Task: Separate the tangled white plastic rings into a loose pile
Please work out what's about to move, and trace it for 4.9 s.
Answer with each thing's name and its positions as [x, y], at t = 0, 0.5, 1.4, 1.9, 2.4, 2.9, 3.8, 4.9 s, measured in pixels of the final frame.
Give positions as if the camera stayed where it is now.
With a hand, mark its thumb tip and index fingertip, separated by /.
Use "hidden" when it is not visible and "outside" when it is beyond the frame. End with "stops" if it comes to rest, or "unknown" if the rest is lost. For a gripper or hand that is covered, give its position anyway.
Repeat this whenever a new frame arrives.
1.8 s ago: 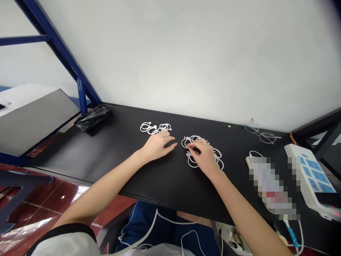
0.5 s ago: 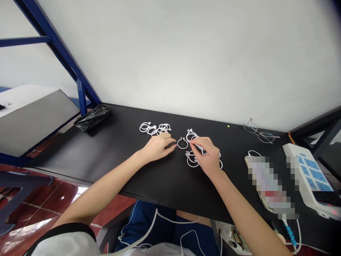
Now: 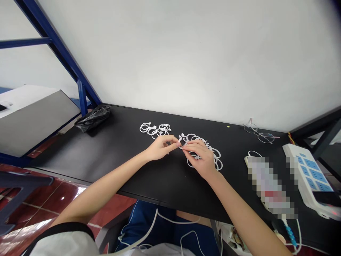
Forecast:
white plastic ring: [183, 141] [183, 144] [182, 146] [179, 142] [180, 142] [180, 142] [181, 143] [161, 141]
left hand: [181, 144]/[180, 147] [183, 150]/[183, 152] [184, 156]/[183, 143] [181, 152]/[182, 137] [182, 152]/[182, 137] [183, 151]/[184, 137] [183, 152]/[183, 139] [161, 132]/[155, 129]
right hand: [186, 149]/[182, 150] [189, 147]/[188, 140] [191, 147]/[189, 146] [192, 146]/[186, 145] [192, 146]/[187, 144] [194, 146]/[189, 144] [192, 146]/[188, 142] [190, 147]/[187, 145]

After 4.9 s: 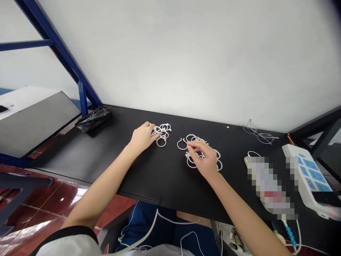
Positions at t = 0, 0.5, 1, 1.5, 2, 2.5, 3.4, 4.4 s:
left hand: [161, 133]/[155, 129] [161, 132]/[156, 130] [179, 151]/[183, 147] [179, 150]/[180, 151] [178, 138]/[176, 143] [176, 136]/[174, 142] [183, 153]/[183, 138] [182, 150]/[183, 138]

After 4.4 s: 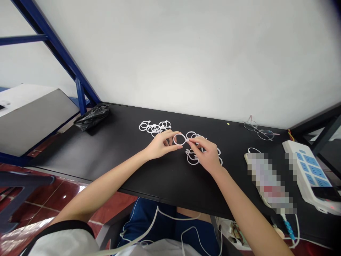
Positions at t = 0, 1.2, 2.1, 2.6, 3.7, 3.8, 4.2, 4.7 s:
white plastic ring: [180, 139] [178, 141] [176, 138] [164, 132] [166, 132] stops
left hand: [182, 147]/[183, 135] [180, 150]/[183, 138] [178, 146]/[180, 134] [168, 135]/[164, 127] [167, 136]/[162, 129] [168, 135]/[165, 127] [178, 148]/[179, 142] [179, 150]/[180, 145]
right hand: [191, 143]/[187, 141] [189, 145]/[185, 145] [190, 145]/[187, 142] [197, 139]/[198, 130] [196, 139]/[197, 131] [195, 140]/[194, 134] [189, 143]/[188, 140] [187, 145]/[185, 144]

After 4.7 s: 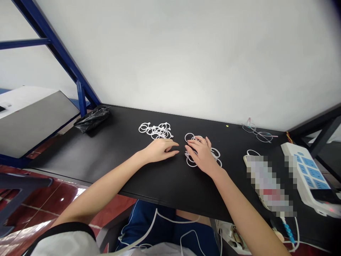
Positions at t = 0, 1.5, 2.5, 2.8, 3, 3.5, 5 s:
white plastic ring: [189, 138] [185, 147] [182, 144] [180, 146] stops

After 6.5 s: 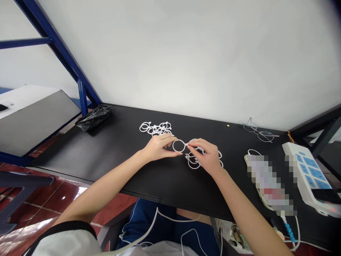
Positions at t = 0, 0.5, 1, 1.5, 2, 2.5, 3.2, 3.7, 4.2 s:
white plastic ring: [179, 146] [179, 146] [176, 143] [159, 132] [159, 132] hidden hidden hidden hidden
left hand: [181, 153]/[178, 142] [181, 152]/[178, 142] [178, 147]/[172, 142] [162, 133]/[150, 134] [163, 135]/[150, 136] [163, 134]/[149, 137] [162, 134]/[149, 136] [162, 131]/[151, 134] [180, 147]/[179, 135]
right hand: [189, 146]/[187, 147] [190, 146]/[187, 147] [191, 145]/[188, 147] [195, 142]/[192, 144] [195, 142]/[191, 144] [197, 141]/[194, 142] [199, 144]/[196, 142] [201, 144]/[196, 141] [196, 142]/[194, 141]

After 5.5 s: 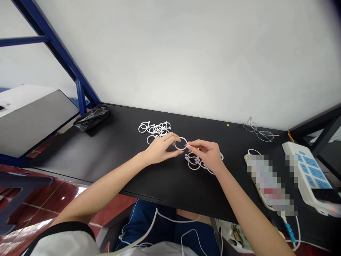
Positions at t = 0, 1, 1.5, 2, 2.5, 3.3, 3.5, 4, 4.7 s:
white plastic ring: [181, 144] [179, 143] [179, 143] [179, 143] [179, 143] [179, 143] [180, 144] [179, 144] [150, 128]
left hand: [181, 152]/[181, 143] [181, 151]/[182, 139] [181, 151]/[181, 138] [180, 151]/[180, 138] [181, 152]/[181, 138] [181, 152]/[181, 138] [181, 152]/[181, 138] [182, 152]/[180, 139] [157, 129]/[151, 124]

